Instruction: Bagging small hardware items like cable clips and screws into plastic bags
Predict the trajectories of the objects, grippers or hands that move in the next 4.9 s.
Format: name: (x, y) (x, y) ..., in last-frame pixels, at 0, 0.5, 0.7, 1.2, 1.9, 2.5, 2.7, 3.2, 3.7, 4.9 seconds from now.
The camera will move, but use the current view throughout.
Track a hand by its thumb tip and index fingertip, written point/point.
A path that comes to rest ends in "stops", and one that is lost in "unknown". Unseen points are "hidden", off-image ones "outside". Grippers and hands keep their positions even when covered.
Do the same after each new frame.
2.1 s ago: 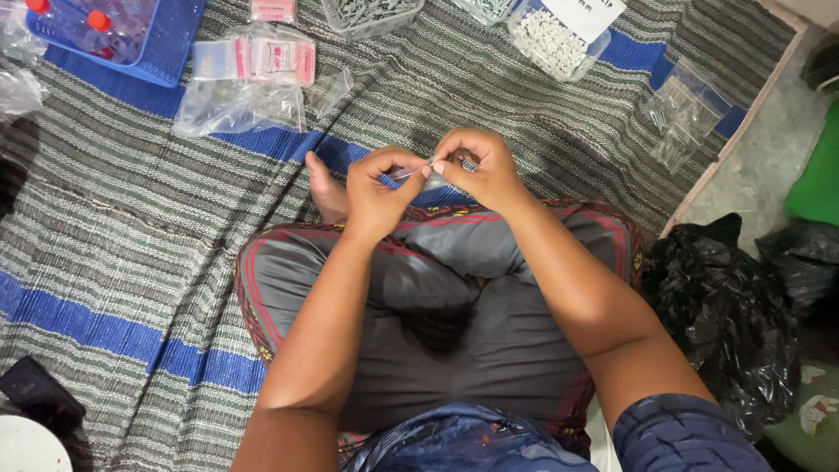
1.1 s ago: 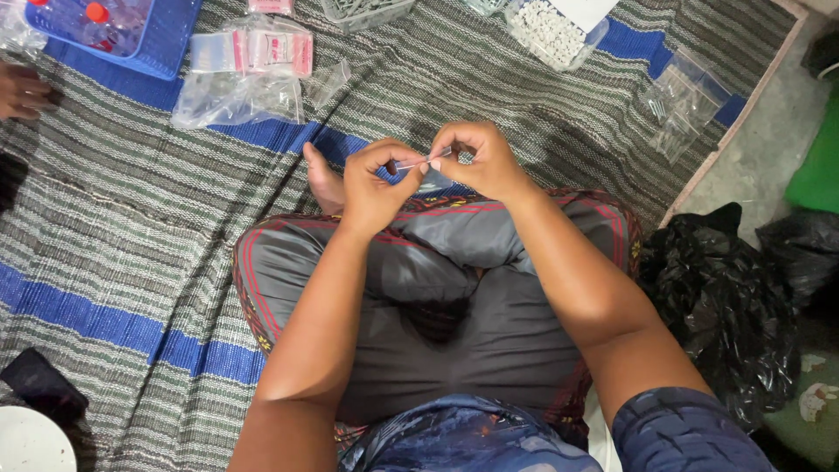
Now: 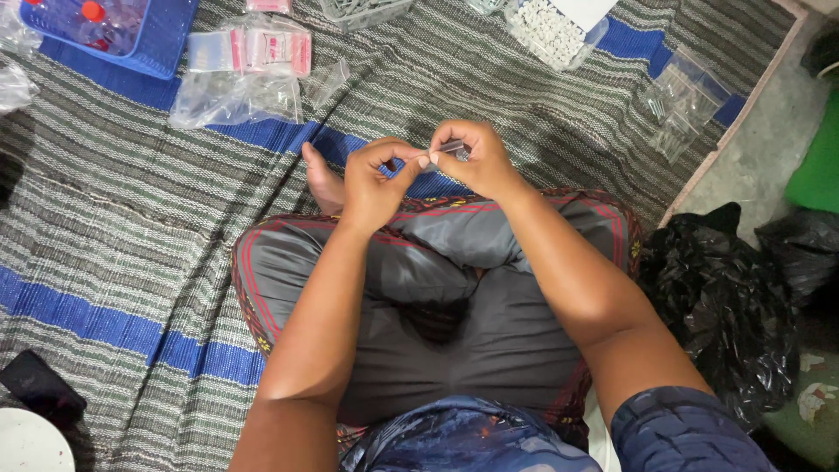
small clear zip bag of grey wall plugs: (435, 165) (434, 167) (427, 165) (429, 162) (476, 152) (445, 171) (439, 160) (432, 150) (426, 150) (677, 168)
left hand: (422, 161)/(422, 158) (424, 163)/(421, 161) (415, 153)/(413, 152) (411, 157)/(409, 156) (427, 183)/(422, 173) (438, 190)/(437, 172) (429, 178)/(428, 164) (420, 175)/(419, 167) (414, 171)/(415, 162) (426, 174)/(429, 167)
right hand: (432, 162)/(434, 158) (426, 162)/(432, 159) (428, 155)/(434, 152) (438, 150)/(444, 145) (471, 149)/(479, 146) (450, 164)/(452, 156) (438, 159)/(438, 141) (433, 160)/(433, 137) (430, 167)/(430, 157) (688, 166)/(705, 157)

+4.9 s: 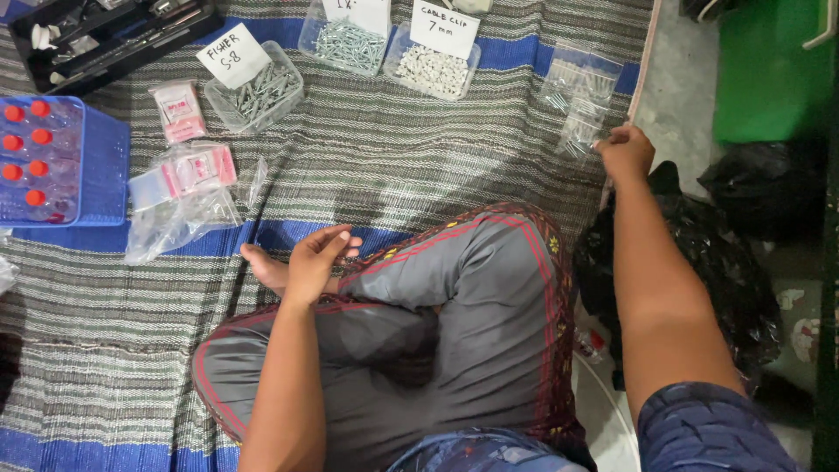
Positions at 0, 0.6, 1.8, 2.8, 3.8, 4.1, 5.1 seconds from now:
small clear zip bag of grey wall plugs: (591, 151) (569, 149) (585, 127) stops
small empty clear zip bag: (254, 184) (254, 184) (254, 184) (299, 178) (359, 216) (359, 214) (346, 239)
left hand: (345, 236)/(349, 228) (352, 240)/(354, 230) (340, 303)/(342, 287) (293, 195)/(293, 186) (342, 224)/(347, 201) (351, 226)/(349, 214) (346, 226)/(347, 225)
right hand: (599, 146)/(611, 134) (558, 161)/(564, 147) (406, 241)/(410, 232) (380, 244)/(382, 236) (372, 211)/(371, 210) (367, 207)/(371, 210) (363, 197)/(371, 205)

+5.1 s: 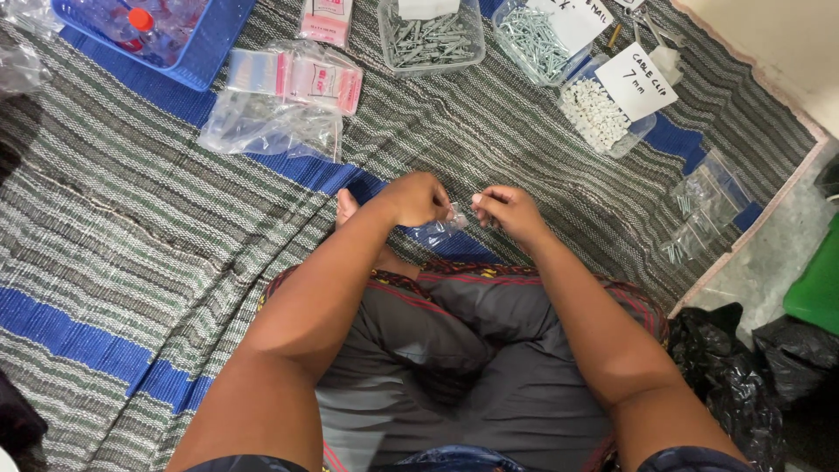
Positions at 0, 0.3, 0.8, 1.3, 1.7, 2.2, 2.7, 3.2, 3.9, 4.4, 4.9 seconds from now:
handful of grey wall plugs: hidden hidden hidden hidden hidden hidden (425, 29) (511, 192) hidden hidden hidden
left hand: (449, 218)/(444, 215) (447, 221)/(441, 211) (439, 215)/(438, 193) (443, 206)/(440, 183) (441, 213)/(432, 198) (440, 209)/(426, 199) (433, 215)/(423, 199) (435, 232)/(430, 213) (371, 358)/(339, 288) (375, 350)/(355, 283) (379, 304)/(344, 245)
right hand: (476, 198)/(476, 208) (475, 198)/(477, 207) (476, 200)/(476, 207) (451, 95)/(448, 86) (412, 40)/(402, 29) (418, 43)/(412, 32) (426, 35)/(425, 38) (498, 199)/(496, 192) (583, 258)/(588, 241) (601, 272)/(607, 248) (605, 274)/(609, 252)

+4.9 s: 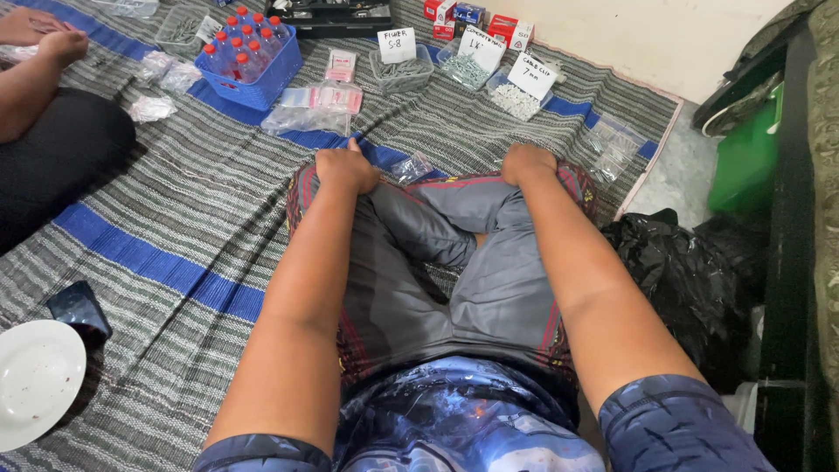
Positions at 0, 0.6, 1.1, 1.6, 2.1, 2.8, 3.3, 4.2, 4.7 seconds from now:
handful of grey wall plugs: hidden hidden hidden hidden hidden (643, 53) (533, 78) (418, 105) (428, 128)
left hand: (367, 161)/(348, 141) (369, 141)/(347, 137) (373, 139)/(351, 134) (353, 145)/(331, 160) (341, 200)/(286, 172) (387, 187)/(347, 151) (377, 199)/(347, 183) (418, 104)/(421, 99) (423, 133)/(424, 130)
right hand: (514, 163)/(519, 163) (508, 142)/(516, 141) (500, 132)/(508, 132) (520, 131)/(525, 127) (637, 139)/(647, 129) (669, 54)/(649, 92) (545, 89)/(540, 100) (426, 122)/(424, 118) (425, 118)/(437, 137)

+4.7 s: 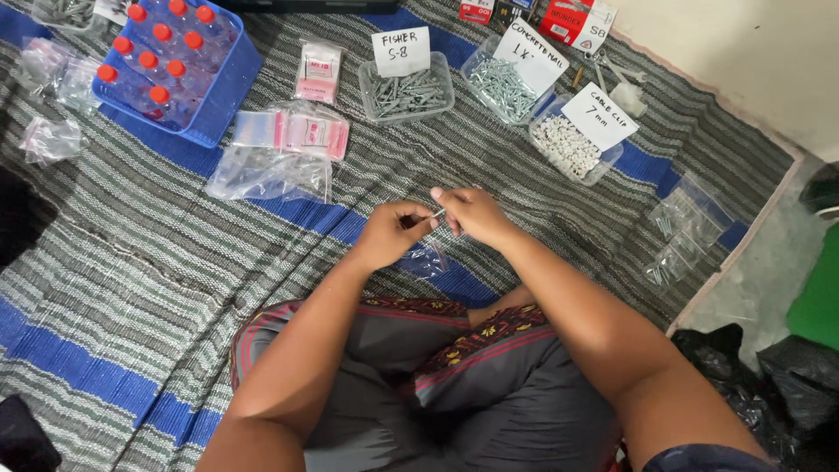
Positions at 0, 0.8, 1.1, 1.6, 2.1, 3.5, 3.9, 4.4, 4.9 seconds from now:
handful of grey wall plugs: (439, 214) (424, 209) (428, 211) (431, 213) (432, 218) (431, 222) stops
left hand: (431, 230)/(432, 223) (421, 201)/(417, 238) (426, 205)/(425, 227) (429, 214)/(429, 231) (427, 211)/(427, 233) (423, 217)/(428, 236) (415, 204)/(419, 237) (418, 204)/(413, 245) (420, 212)/(420, 242)
right hand: (436, 192)/(452, 222) (428, 199)/(443, 227) (434, 190)/(439, 228) (434, 194)/(459, 228) (435, 197)/(456, 229) (434, 207)/(457, 233) (429, 208)/(454, 240) (424, 212)/(445, 236) (432, 209)/(452, 239)

